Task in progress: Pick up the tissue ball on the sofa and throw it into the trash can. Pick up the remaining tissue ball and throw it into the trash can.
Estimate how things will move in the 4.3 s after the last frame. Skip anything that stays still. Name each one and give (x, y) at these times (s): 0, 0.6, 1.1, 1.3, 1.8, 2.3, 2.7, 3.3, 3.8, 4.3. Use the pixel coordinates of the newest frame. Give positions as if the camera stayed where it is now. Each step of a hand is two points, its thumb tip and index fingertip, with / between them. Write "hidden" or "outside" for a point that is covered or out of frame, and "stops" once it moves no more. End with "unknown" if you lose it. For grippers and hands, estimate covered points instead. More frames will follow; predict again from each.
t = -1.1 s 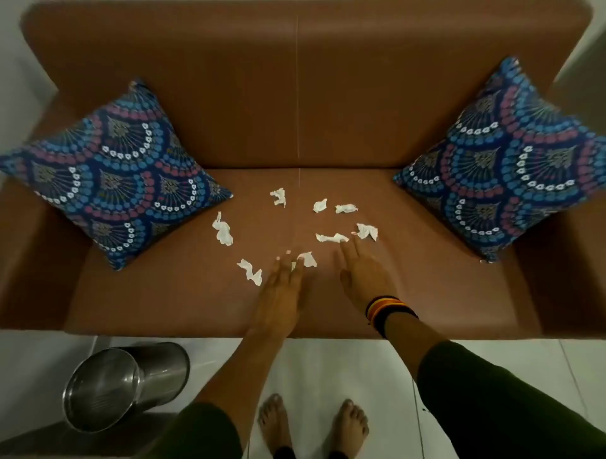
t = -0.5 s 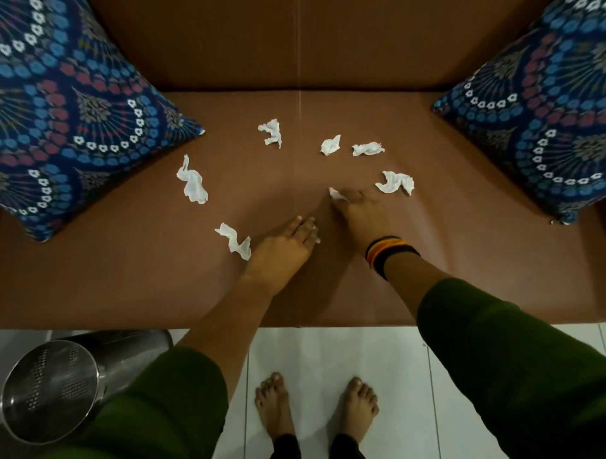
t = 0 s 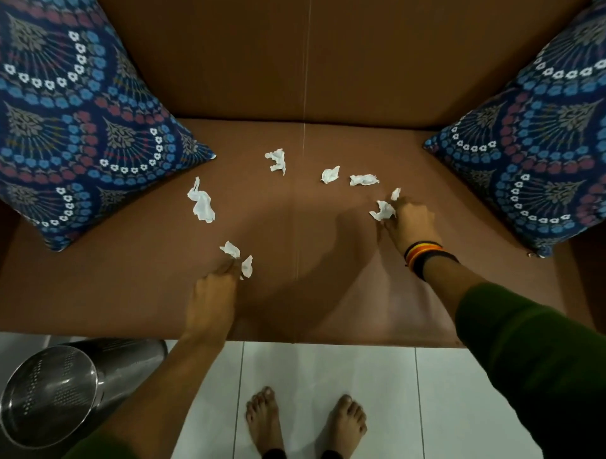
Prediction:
crumpled white tissue: (396, 194) (340, 240) (163, 326) (70, 373) hidden hidden hidden hidden hidden hidden
crumpled white tissue: (238, 259) (250, 265) (67, 402) (7, 444) hidden hidden hidden hidden hidden hidden
crumpled white tissue: (383, 211) (334, 253) (161, 339) (73, 386) hidden hidden hidden hidden hidden hidden
crumpled white tissue: (364, 180) (364, 180) (364, 180) (364, 180) (364, 180) (364, 180) (364, 180) (358, 195) hidden hidden
crumpled white tissue: (202, 202) (202, 202) (202, 202) (202, 202) (202, 202) (202, 202) (202, 202) (202, 202) (203, 201) (198, 248)
crumpled white tissue: (276, 161) (276, 161) (276, 161) (276, 161) (276, 161) (276, 161) (276, 161) (276, 161) (275, 174) (234, 225)
left hand: (218, 293)/(229, 273) (241, 261)/(240, 262) (57, 416)/(76, 393) (5, 452)/(23, 431) (28, 426)/(15, 405) (81, 346)/(59, 315) (264, 227)/(257, 192) (323, 190)/(330, 184) (195, 216)/(196, 173) (185, 246)/(190, 257)
right hand: (385, 217)/(394, 206) (336, 255)/(335, 253) (164, 349)/(159, 339) (73, 391)/(71, 385) (44, 405)/(30, 385) (135, 315)/(105, 277) (319, 210)/(309, 173) (369, 193)/(361, 189) (278, 169)/(262, 150) (224, 217)/(233, 227)

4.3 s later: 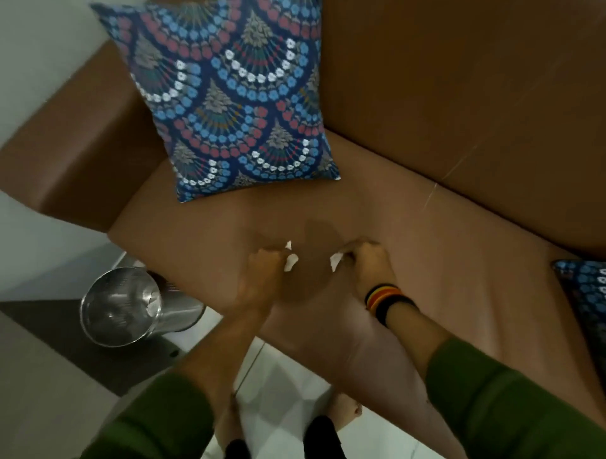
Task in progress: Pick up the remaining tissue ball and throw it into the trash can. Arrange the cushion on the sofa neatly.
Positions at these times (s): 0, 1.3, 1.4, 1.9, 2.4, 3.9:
blue patterned cushion: (232, 95) (232, 95) (232, 95) (226, 88) (365, 106) (552, 150)
blue patterned cushion: (587, 298) (587, 298) (587, 298) (587, 298) (587, 298) outside
left hand: (288, 259)/(289, 272) (101, 244)/(93, 215) (127, 208)/(115, 179) (160, 93)/(162, 121) (287, 61)/(285, 96) outside
right hand: (337, 258)/(336, 264) (153, 234)/(167, 197) (178, 190)/(205, 158) (274, 65)/(320, 88) (393, 123)/(421, 138) outside

